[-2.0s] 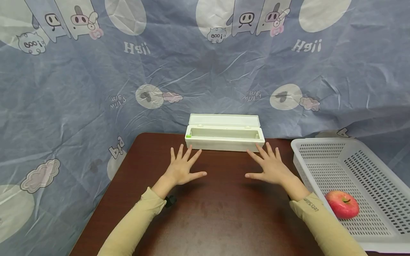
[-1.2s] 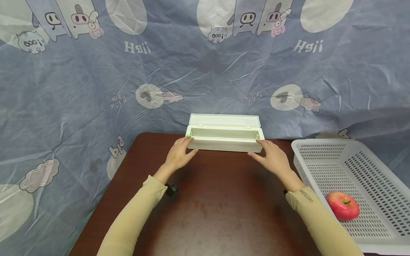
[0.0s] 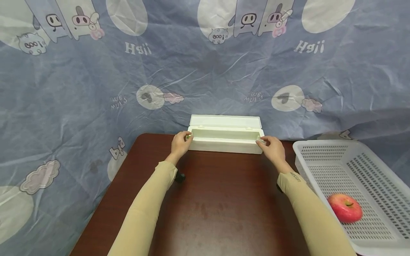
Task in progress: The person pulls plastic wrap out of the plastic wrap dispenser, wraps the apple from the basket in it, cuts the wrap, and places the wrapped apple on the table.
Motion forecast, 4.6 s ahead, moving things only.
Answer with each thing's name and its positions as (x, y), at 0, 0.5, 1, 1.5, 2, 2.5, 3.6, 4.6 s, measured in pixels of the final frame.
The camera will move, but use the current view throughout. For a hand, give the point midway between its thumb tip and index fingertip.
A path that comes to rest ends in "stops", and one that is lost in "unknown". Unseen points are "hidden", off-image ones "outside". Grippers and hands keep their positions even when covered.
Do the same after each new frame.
left hand: (197, 135) (196, 136) (198, 136) (198, 136) (198, 136) (198, 134) (199, 133) (197, 127)
right hand: (264, 140) (264, 141) (263, 140) (263, 140) (264, 140) (263, 140) (263, 137) (266, 131)

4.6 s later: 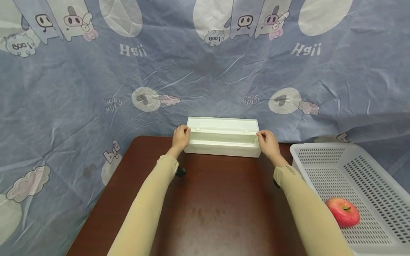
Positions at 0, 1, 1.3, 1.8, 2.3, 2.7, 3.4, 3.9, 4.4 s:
clear plastic wrap sheet: (224, 137) (224, 135) (225, 133) (225, 130) (226, 126) (225, 125) (225, 122) (226, 118) (227, 114)
left hand: (194, 129) (194, 126) (193, 121) (192, 114) (192, 108) (192, 108) (191, 102) (191, 93) (190, 85)
right hand: (263, 134) (265, 129) (267, 124) (269, 117) (271, 112) (270, 111) (273, 104) (276, 96) (278, 88)

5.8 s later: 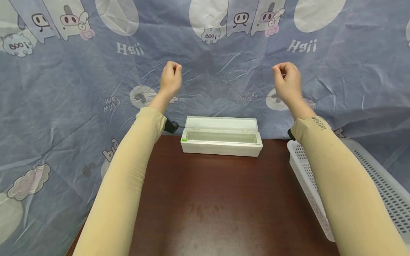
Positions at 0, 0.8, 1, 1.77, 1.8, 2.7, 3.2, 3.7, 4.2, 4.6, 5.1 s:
clear plastic wrap sheet: (226, 103) (226, 94) (226, 92) (227, 90) (227, 90) (228, 96) (229, 97) (229, 105) (227, 135) (226, 161) (221, 183)
left hand: (184, 67) (180, 46) (180, 42) (177, 39) (176, 39) (171, 53) (166, 49) (161, 65) (154, 115) (156, 161) (157, 199)
right hand: (279, 68) (286, 46) (289, 41) (293, 39) (293, 39) (300, 60) (309, 57) (315, 76) (320, 126) (319, 181) (300, 222)

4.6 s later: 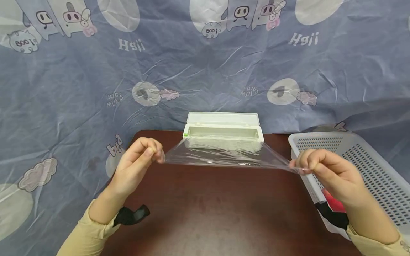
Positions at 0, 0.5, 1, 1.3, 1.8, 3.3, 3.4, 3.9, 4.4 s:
clear plastic wrap sheet: (226, 151) (221, 174) (223, 183) (222, 187) stops
left hand: (159, 152) (159, 189) (166, 204) (169, 209) (177, 214) stops
right hand: (316, 170) (298, 210) (291, 222) (286, 227) (276, 234) (264, 228) (264, 226) (267, 225) (268, 223)

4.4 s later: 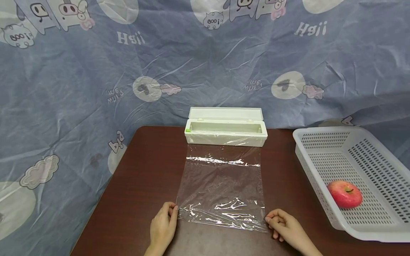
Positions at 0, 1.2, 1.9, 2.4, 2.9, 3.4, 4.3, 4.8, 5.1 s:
right hand: (271, 220) (275, 215) (308, 207) (373, 188) unknown

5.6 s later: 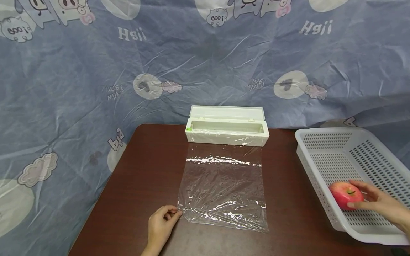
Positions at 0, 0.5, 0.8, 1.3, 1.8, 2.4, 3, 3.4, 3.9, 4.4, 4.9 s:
red apple: (346, 196) (346, 195) (347, 196) (347, 196) (351, 190) (366, 183) (372, 177) (358, 171) (331, 163) (306, 158) (274, 161)
right hand: (354, 188) (355, 191) (354, 193) (355, 193) (361, 185) (376, 177) (384, 172) (368, 167) (339, 162) (313, 156) (281, 158)

